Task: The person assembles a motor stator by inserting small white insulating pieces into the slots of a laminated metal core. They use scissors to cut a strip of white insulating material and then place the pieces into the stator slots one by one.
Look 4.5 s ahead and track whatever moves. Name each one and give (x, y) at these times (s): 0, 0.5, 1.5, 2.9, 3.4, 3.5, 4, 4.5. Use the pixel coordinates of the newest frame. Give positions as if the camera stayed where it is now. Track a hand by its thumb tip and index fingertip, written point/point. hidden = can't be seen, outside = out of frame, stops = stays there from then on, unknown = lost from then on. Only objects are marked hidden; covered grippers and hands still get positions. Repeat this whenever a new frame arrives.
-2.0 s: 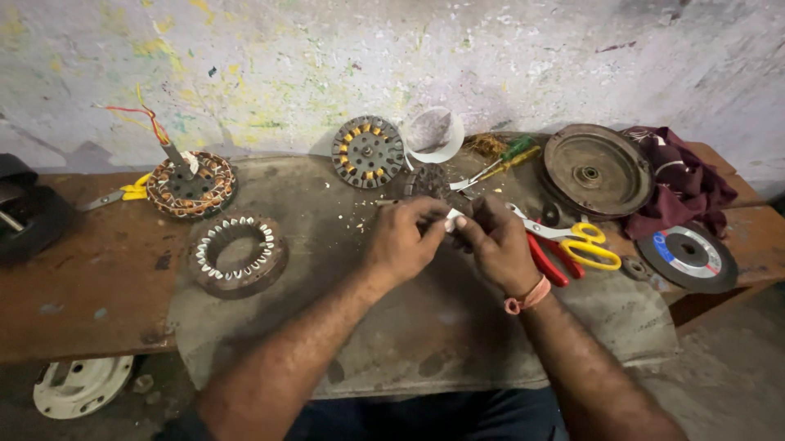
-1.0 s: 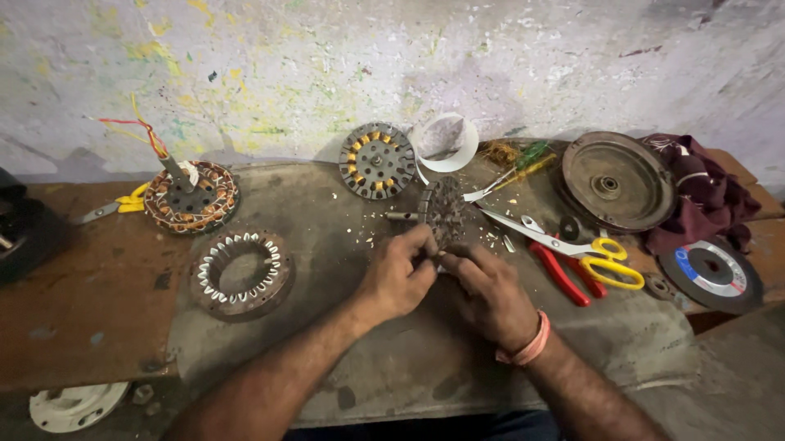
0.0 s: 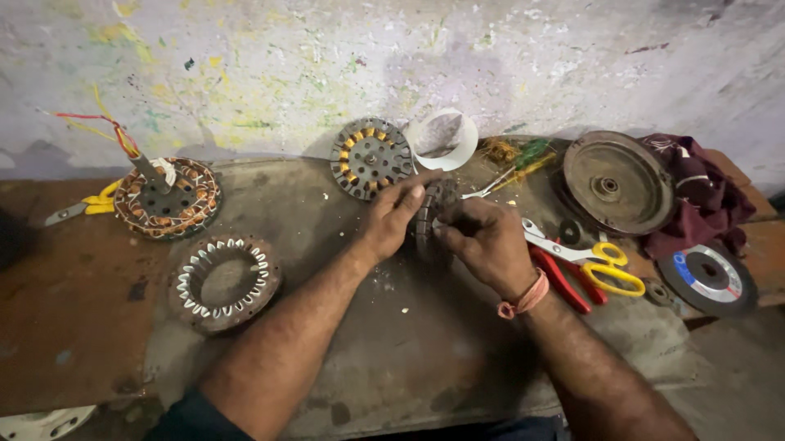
small white insulating paper piece: (438, 230) hidden hidden (441, 205) (444, 214) (450, 217) (470, 238) (474, 216)
left hand: (422, 190)/(438, 177) (420, 191)/(439, 177) (422, 193)/(439, 180) (439, 211)/(436, 201) (440, 220)/(441, 210) (446, 224)/(446, 214) (470, 238)/(467, 235) (473, 213)/(468, 213)
right hand: (442, 231)/(446, 220) (435, 224)/(440, 223) (438, 234)/(443, 221) (586, 290)/(588, 241) (626, 271)/(621, 254) (626, 268)/(622, 252) (590, 310)/(595, 294) (593, 321)/(591, 254)

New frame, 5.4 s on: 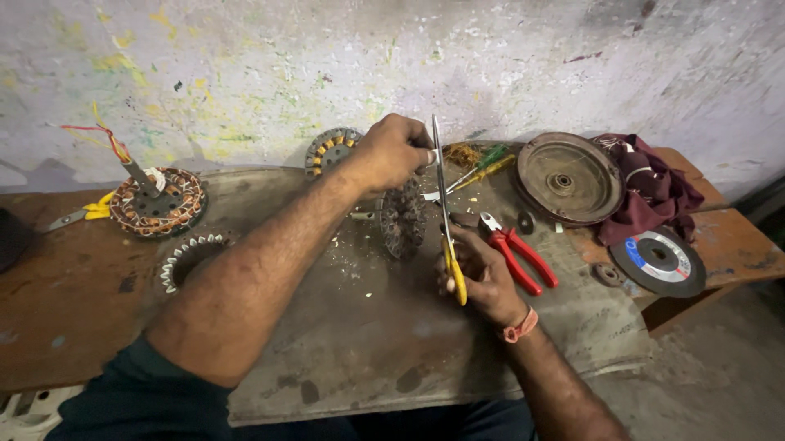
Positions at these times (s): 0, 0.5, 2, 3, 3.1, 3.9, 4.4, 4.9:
small white insulating paper piece: (433, 157) (434, 158) (412, 185) (400, 263) (394, 266) (375, 264) (385, 236) (393, 210)
large yellow-handled scissors: (449, 240) (450, 240) (510, 232) (519, 239) stops
left hand: (431, 156)/(430, 158) (432, 159)/(432, 161) (404, 187)/(397, 188) (395, 266)/(395, 258) (390, 267)/(390, 260) (366, 264)/(366, 259) (375, 237)/(373, 236) (365, 172)/(367, 164)
right hand: (447, 282)/(443, 230) (449, 282)/(443, 228) (516, 259)/(527, 242) (404, 271)/(410, 266) (403, 275)/(406, 267) (388, 289)/(373, 258) (383, 248)/(378, 230) (396, 220)/(403, 208)

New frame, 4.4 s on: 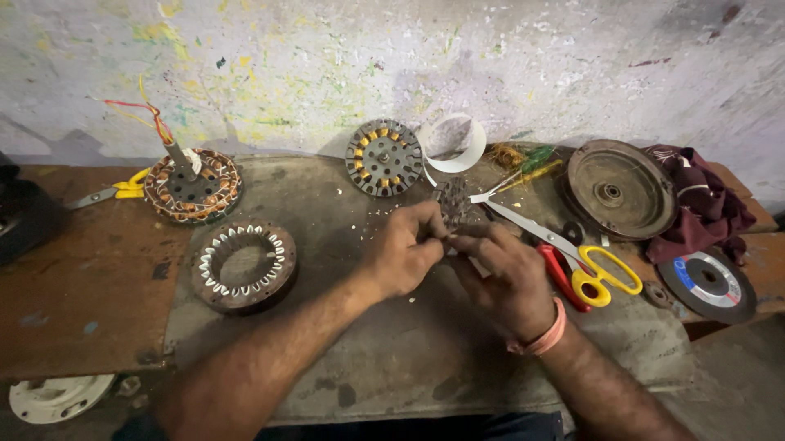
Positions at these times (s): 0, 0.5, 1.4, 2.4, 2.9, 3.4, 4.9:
small white insulating paper piece: (449, 244) (459, 216) hidden (445, 209) (444, 211) (443, 216) (511, 225)
dark slotted stator core with shaft: (454, 208) (454, 208) (444, 215) (446, 213) (444, 216) (445, 215) (498, 223)
left hand: (438, 244)/(437, 243) (428, 171)/(429, 162) (428, 183)/(434, 187) (429, 182)/(437, 189) (430, 182)/(438, 198) (429, 181)/(441, 195) (495, 264)/(494, 218)
right hand: (454, 260)/(454, 241) (462, 228)/(470, 215) (447, 213)/(454, 213) (450, 225)/(460, 211) (450, 219)/(453, 209) (447, 218)/(452, 205) (510, 229)/(520, 196)

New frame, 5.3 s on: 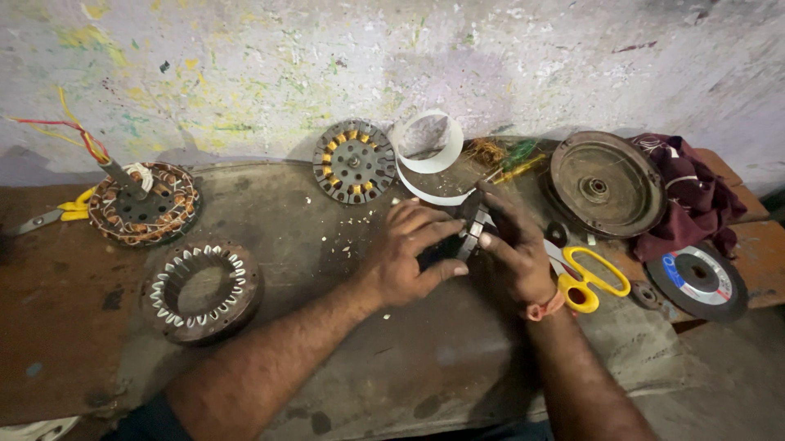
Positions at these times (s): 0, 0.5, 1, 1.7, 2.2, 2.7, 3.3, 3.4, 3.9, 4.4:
small white insulating paper piece: (476, 229) (475, 226) (472, 219) (470, 213) (469, 211) (447, 225) (426, 227) (425, 228) (424, 226) hidden
dark slotted stator core with shaft: (467, 233) (479, 232) (484, 229) (483, 231) (485, 235) (481, 251) (469, 254) (471, 254) (481, 279) (481, 279)
coiled white insulating strip: (428, 143) (428, 143) (428, 143) (428, 143) (428, 143) (428, 143) (436, 145) (435, 144) (505, 139) (523, 181)
left hand: (463, 272)/(460, 224) (463, 268)/(459, 219) (459, 260)/(456, 218) (454, 253)/(451, 218) (453, 252)/(452, 217) (434, 232)/(423, 198) (424, 160)/(424, 146) (417, 165)/(415, 155) (478, 165)/(482, 132) (511, 164)/(541, 122)
right hand: (485, 243)/(484, 199) (485, 237)/(485, 194) (482, 230)/(485, 190) (474, 229)/(484, 187) (472, 226)/(484, 187) (453, 252)/(471, 186) (464, 241)/(475, 198) (464, 241)/(476, 198) (490, 231)/(501, 192) (473, 246)/(477, 227)

